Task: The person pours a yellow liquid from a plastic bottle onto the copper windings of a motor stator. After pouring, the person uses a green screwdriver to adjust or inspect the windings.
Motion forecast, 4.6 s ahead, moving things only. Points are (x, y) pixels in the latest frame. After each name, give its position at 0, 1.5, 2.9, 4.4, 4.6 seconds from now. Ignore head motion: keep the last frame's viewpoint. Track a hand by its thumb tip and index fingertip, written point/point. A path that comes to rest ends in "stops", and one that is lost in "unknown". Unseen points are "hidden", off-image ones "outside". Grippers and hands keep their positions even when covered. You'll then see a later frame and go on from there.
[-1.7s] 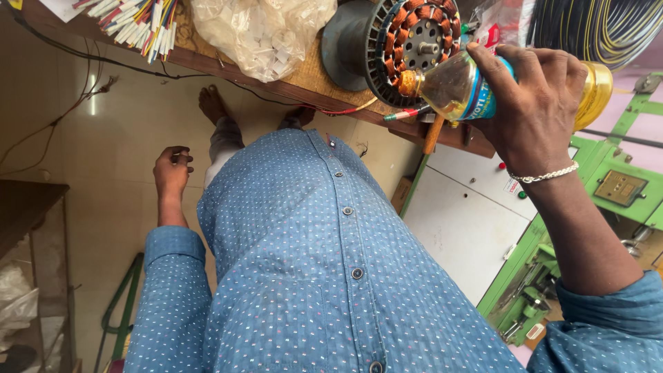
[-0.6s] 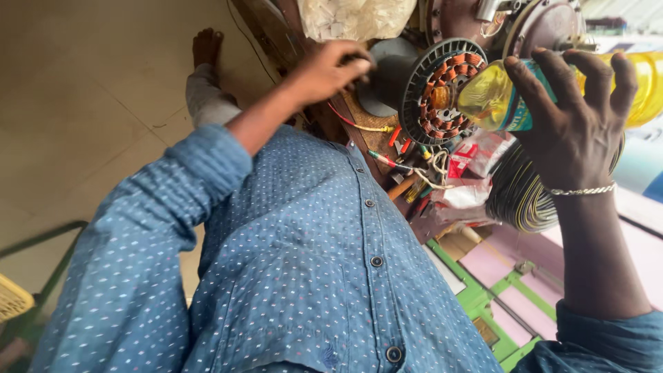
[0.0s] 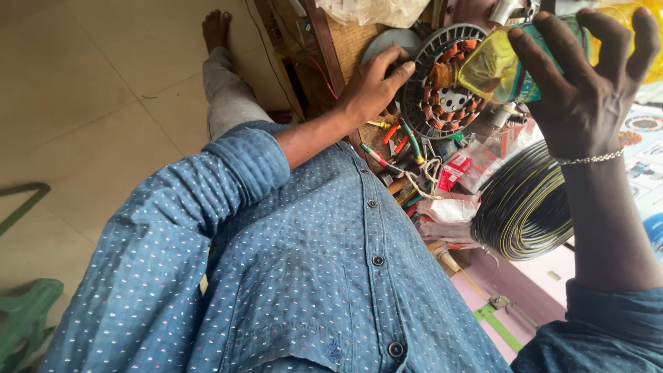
plastic bottle of yellow liquid with blue label: (559, 60) (578, 81) (559, 124) (496, 182) (508, 174)
left hand: (411, 65)/(409, 60) (424, 79)/(412, 81) (417, 82)/(397, 82) (412, 83)/(397, 87) (411, 84)/(398, 86)
right hand: (542, 84)/(527, 52) (534, 98)/(555, 60) (505, 128)/(566, 83) (452, 180)/(510, 147) (463, 172)/(528, 148)

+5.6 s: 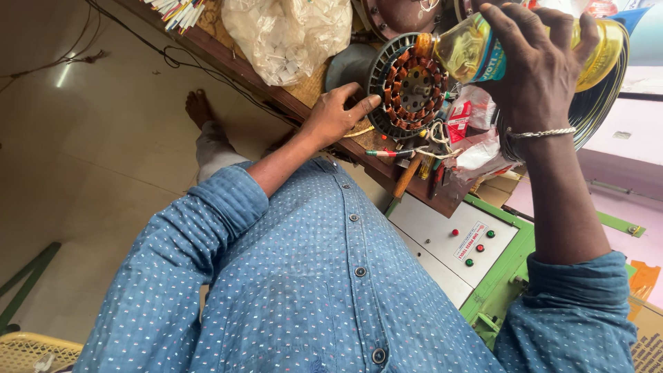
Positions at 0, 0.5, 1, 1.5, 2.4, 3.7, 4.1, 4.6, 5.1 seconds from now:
plastic bottle of yellow liquid with blue label: (526, 50) (536, 71) (533, 93) (521, 114) (493, 142) (434, 167) (478, 173) (508, 186) (539, 176)
copper-wound motor stator with black slotted outer ring: (409, 87) (409, 87) (409, 87) (409, 87) (409, 87) (409, 87) (410, 80) (396, 66) (419, 79)
left hand: (377, 98)/(361, 100) (378, 102)/(362, 99) (379, 101)/(362, 107) (377, 101)/(362, 103) (376, 94)/(363, 103) (430, 7)/(415, 22) (389, 33)/(377, 45) (356, 3)/(346, 9) (343, 44)/(347, 58)
right hand: (474, 84)/(490, 24) (487, 93)/(514, 37) (482, 112)/(515, 52) (474, 136)/(510, 77) (456, 158)/(489, 108) (419, 175)/(454, 141) (471, 172)/(501, 171) (492, 182)/(533, 189) (511, 173)/(577, 167)

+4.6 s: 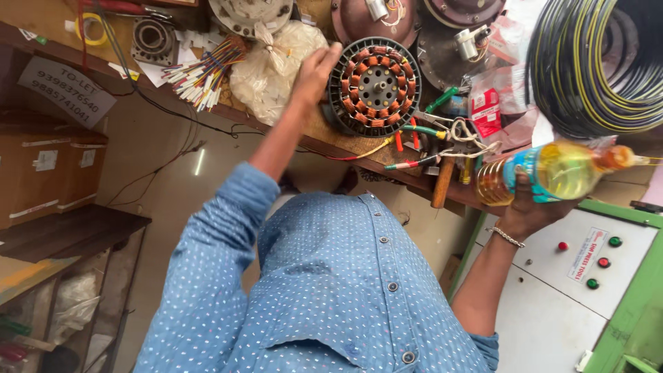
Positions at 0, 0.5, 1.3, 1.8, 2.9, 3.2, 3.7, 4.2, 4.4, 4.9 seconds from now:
plastic bottle of yellow liquid with blue label: (547, 173) (576, 154) (500, 67) (491, 69) (508, 86) (512, 94) (504, 113) (487, 140) (482, 147) (474, 158)
copper-wound motor stator with black slotted outer ring: (375, 87) (384, 99) stops
left hand: (329, 47)/(331, 51) (321, 84)/(332, 93) (293, 130)/(290, 126) (283, 126)/(279, 122) (328, 144)/(327, 138) (328, 149)/(328, 143) (328, 148)/(328, 143) (329, 149)/(329, 145) (330, 150)/(329, 146) (334, 151)/(334, 147)
right hand: (519, 173)/(586, 170) (537, 158)/(628, 134) (474, 93)/(464, 45) (459, 100)/(460, 46) (466, 111)/(478, 51) (466, 117)/(485, 55) (463, 132)/(487, 78) (458, 160)/(478, 104) (453, 159)/(471, 109) (437, 178)/(462, 120)

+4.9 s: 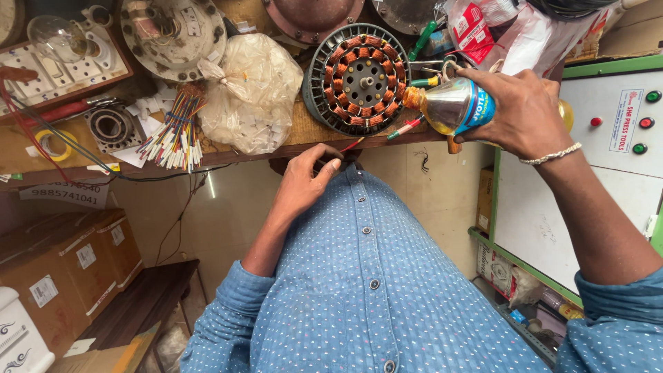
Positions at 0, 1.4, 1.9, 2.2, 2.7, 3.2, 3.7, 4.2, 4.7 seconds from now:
plastic bottle of yellow liquid with blue label: (489, 110) (507, 79) (503, 58) (491, 49) (462, 44) (452, 41) (472, 44) (505, 74) (531, 47)
left hand: (338, 162)/(337, 156) (325, 164)/(326, 157) (313, 164)/(315, 158) (302, 164)/(305, 159) (294, 168)/(298, 163) (294, 170)/(297, 165) (305, 137)/(309, 137) (334, 46)/(329, 61) (307, 50)/(310, 65)
right hand: (455, 146)/(461, 73) (466, 110)/(469, 50) (456, 98)/(467, 33) (451, 95)/(448, 23) (437, 84)/(419, 22) (431, 85)/(405, 21) (443, 86)/(454, 16) (473, 103)/(525, 26) (503, 83)/(561, 4)

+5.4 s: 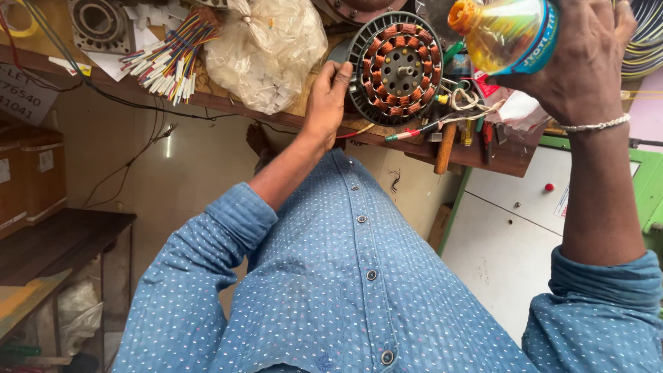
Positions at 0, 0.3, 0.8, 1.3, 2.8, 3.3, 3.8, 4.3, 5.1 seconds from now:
plastic bottle of yellow liquid with blue label: (539, 36) (533, 41) (557, 33) (554, 55) (509, 9) (514, 9) (515, 17) (543, 18) (543, 31)
copper-wound motor stator with black slotted outer ring: (396, 69) (395, 67) (396, 60) (403, 62) (423, 59) stops
left hand: (348, 64)/(351, 79) (340, 26)/(342, 51) (334, 74)/(347, 74) (357, 50)/(356, 57) (224, 84)/(270, 90) (221, 88)/(265, 93) (211, 88)/(255, 93) (208, 84)/(253, 89) (372, 3)/(371, 19)
right hand: (498, 83)/(545, 7) (495, 84)/(533, 10) (513, 82)/(572, 7) (503, 89)/(562, 25) (475, 63)/outside (471, 61)/outside (465, 73)/outside (490, 63)/outside (494, 63)/outside

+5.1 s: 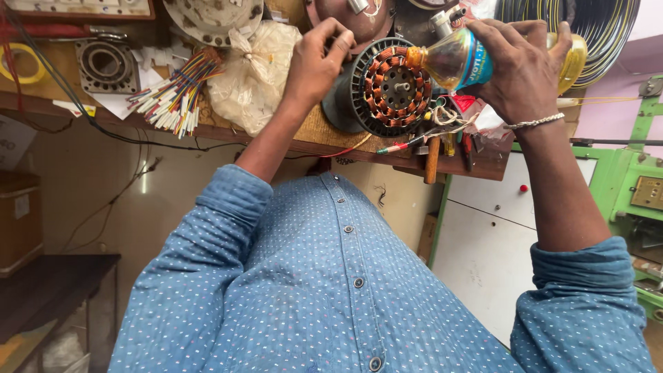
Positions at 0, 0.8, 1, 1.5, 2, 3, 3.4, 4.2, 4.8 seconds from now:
plastic bottle of yellow liquid with blue label: (497, 59) (500, 80) (500, 89) (502, 116) (494, 127) (498, 115) (504, 107) (500, 86) (496, 86)
left hand: (349, 34)/(349, 47) (338, 54)/(339, 65) (339, 55)/(340, 65) (348, 72)/(346, 81) (357, 86)/(355, 93) (346, 75)/(347, 87) (341, 72)/(343, 84) (327, 64)/(331, 79) (338, 53)/(339, 66)
right hand: (459, 86)/(473, 33) (457, 109)/(482, 48) (459, 116)/(484, 61) (465, 138)/(486, 86) (457, 152)/(480, 98) (460, 141)/(482, 86) (468, 133)/(490, 79) (458, 115)/(485, 60) (455, 113)/(490, 56)

